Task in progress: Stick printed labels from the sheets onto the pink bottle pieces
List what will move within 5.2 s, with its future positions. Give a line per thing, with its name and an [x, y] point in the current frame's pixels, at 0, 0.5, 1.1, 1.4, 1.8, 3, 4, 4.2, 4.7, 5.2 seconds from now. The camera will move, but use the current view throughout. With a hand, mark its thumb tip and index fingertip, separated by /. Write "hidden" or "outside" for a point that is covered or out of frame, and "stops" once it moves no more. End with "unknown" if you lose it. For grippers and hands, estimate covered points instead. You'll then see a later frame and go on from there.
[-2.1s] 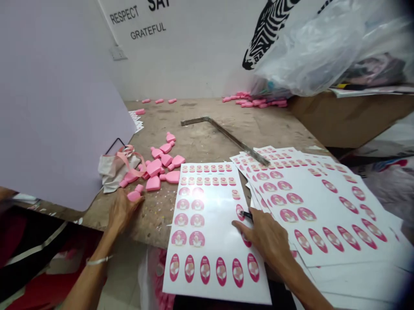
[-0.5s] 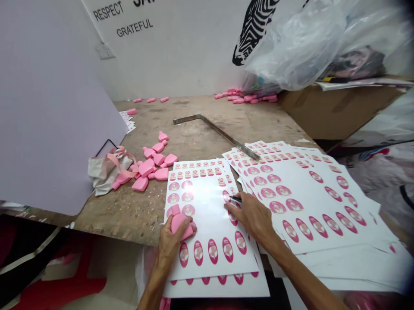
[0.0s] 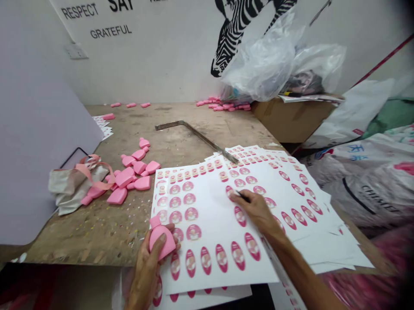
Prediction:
small black label-lifting tool: [243, 196] [308, 191] [246, 218] [250, 209] [216, 219] [223, 217] [219, 218] [215, 220] [210, 222] [225, 206]
sheet of pink labels: [208, 222] [285, 207] [266, 201] [269, 198] stops
pink bottle piece: [161, 239] [172, 227] [187, 237] [190, 232] [194, 229] [187, 225] [191, 225] [191, 226] [191, 225] [186, 227]
green half-round label: hidden [200, 225] [200, 225] [200, 225] [200, 225] [197, 224] [196, 225] [192, 228] [187, 230] [180, 231]
left hand: [168, 230]/[169, 225] [177, 220]/[178, 219] [194, 230]/[192, 230] [196, 225]/[196, 225] [199, 222]/[198, 220] [188, 217]/[192, 216] [190, 219]/[196, 215] [182, 217]/[197, 216] [181, 217]/[198, 216] [191, 226]/[193, 223]
right hand: [231, 193]/[233, 201] [293, 188]/[301, 194] [239, 220]/[243, 217] [243, 209]/[242, 204] [213, 218]/[214, 219] [213, 216]/[218, 217] [208, 219]/[210, 217] [205, 222]/[205, 219] [201, 224]/[202, 221] [218, 208]/[218, 202]

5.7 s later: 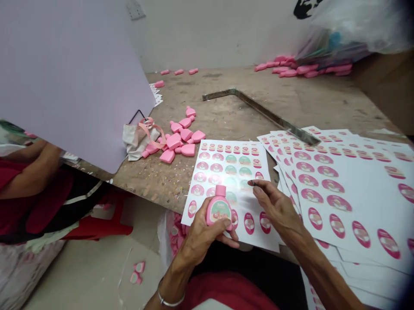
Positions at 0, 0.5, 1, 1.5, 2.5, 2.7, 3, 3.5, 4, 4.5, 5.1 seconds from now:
small black label-lifting tool: [257, 185] [245, 197] [265, 201] [255, 197] [246, 201] [247, 200] [248, 201] [267, 199] [251, 201] [248, 200] [256, 196]
pink bottle piece: [219, 210] [178, 247] hidden hidden hidden hidden hidden hidden hidden hidden hidden
pink bottle piece: hidden [166, 156] [188, 170] [219, 191] [223, 195] [223, 195] [223, 195] [216, 194] [222, 195] [222, 194] [174, 252]
green half-round label: hidden [232, 197] [232, 197] [232, 197] [232, 197] [232, 197] [234, 196] [241, 193] [225, 197] [223, 195] hidden
left hand: [235, 219]/[228, 205] [182, 244]/[180, 253] unknown
right hand: [252, 188]/[249, 184] [248, 196]/[243, 195] [266, 200]/[262, 199] [252, 197]/[252, 193] [245, 199]/[246, 203] [246, 198]/[247, 201] [241, 198]/[246, 200] [251, 196]/[257, 198] [236, 195]/[242, 199] [238, 195]/[244, 196] [242, 197]/[247, 191]

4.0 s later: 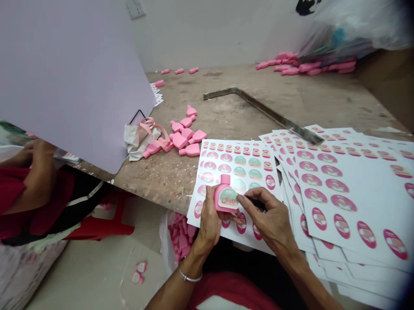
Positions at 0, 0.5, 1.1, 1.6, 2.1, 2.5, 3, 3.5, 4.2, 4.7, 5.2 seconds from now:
small black label-lifting tool: [255, 201] [252, 201] [259, 196] [267, 205] [259, 185] [254, 186] [257, 187] [263, 188] [261, 192] [269, 180] [256, 189]
pink bottle piece: [226, 195] [226, 195] [177, 254] hidden hidden hidden hidden hidden hidden hidden hidden
pink bottle piece: hidden [192, 149] [192, 149] [193, 143] [201, 153] [229, 183] [227, 183] [226, 183] [232, 188] [231, 190] hidden
green half-round label: [239, 186] [239, 186] [239, 186] [239, 186] [239, 186] [239, 186] [239, 186] [242, 185] [235, 190] [232, 191] hidden
left hand: [210, 185]/[230, 186] [229, 192]/[228, 189] [182, 260]/[185, 242] [197, 140]/[186, 142] [208, 155]/[205, 158] [237, 181]/[232, 180] [236, 181]/[232, 180] [227, 176]/[230, 178] [215, 173]/[238, 180] [247, 197]/[240, 187] unknown
right hand: [239, 196]/[245, 200] [241, 196]/[247, 196] [245, 198]/[249, 191] [259, 205]/[260, 200] [256, 184]/[257, 182] [252, 184]/[253, 187] [253, 184]/[255, 188] [253, 185]/[258, 187] [245, 185]/[251, 191] [240, 186]/[253, 176] [245, 191]/[249, 185]

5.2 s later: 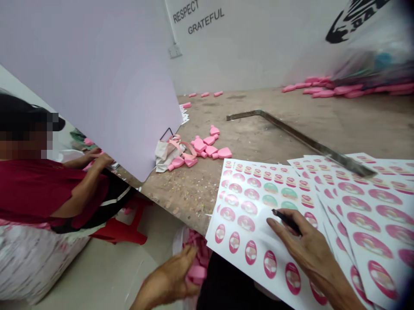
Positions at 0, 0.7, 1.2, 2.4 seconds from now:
small black label-lifting tool: [286, 220] [317, 240] [296, 233] [316, 234]
pink bottle piece: hidden [191, 177] [282, 251] [279, 230]
right hand: [272, 220]/[277, 213] [293, 231]/[294, 226] [293, 229]/[285, 234] [306, 228]/[309, 231]

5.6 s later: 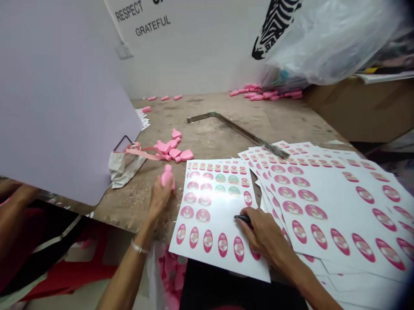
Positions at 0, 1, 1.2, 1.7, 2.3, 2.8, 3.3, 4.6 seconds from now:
small black label-lifting tool: [243, 219] [246, 194] [247, 194] [247, 191] [259, 192] [251, 198] [249, 198] [256, 202]
pink bottle piece: [168, 178] [223, 189] [223, 190] [221, 190] [223, 193] [226, 194] [226, 194] [221, 210]
green half-round label: [234, 191] [234, 191] [234, 191] [235, 192] [238, 190] [228, 197] [227, 196] [221, 216]
left hand: [171, 177]/[168, 179] [229, 185]/[225, 185] [228, 185]/[225, 185] [225, 185]/[223, 185] [213, 183]/[228, 189] [212, 184]/[233, 188] [227, 189]/[231, 187] [238, 229]/[231, 206]
right hand: [239, 219]/[241, 219] [245, 193]/[246, 197] [242, 192]/[245, 193] [242, 191]/[246, 190] [246, 189]/[246, 188] [236, 195]/[235, 190] [235, 195]/[234, 189] [247, 201]/[244, 196]

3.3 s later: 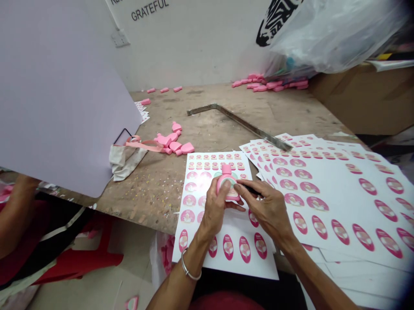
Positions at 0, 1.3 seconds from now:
small black label-lifting tool: [250, 189] [258, 193]
pink bottle piece: [227, 185] [223, 201]
green half-round label: [229, 187] [223, 204]
left hand: [229, 180]/[232, 179] [240, 219]/[232, 197]
right hand: [236, 186]/[235, 181] [249, 192]/[245, 187]

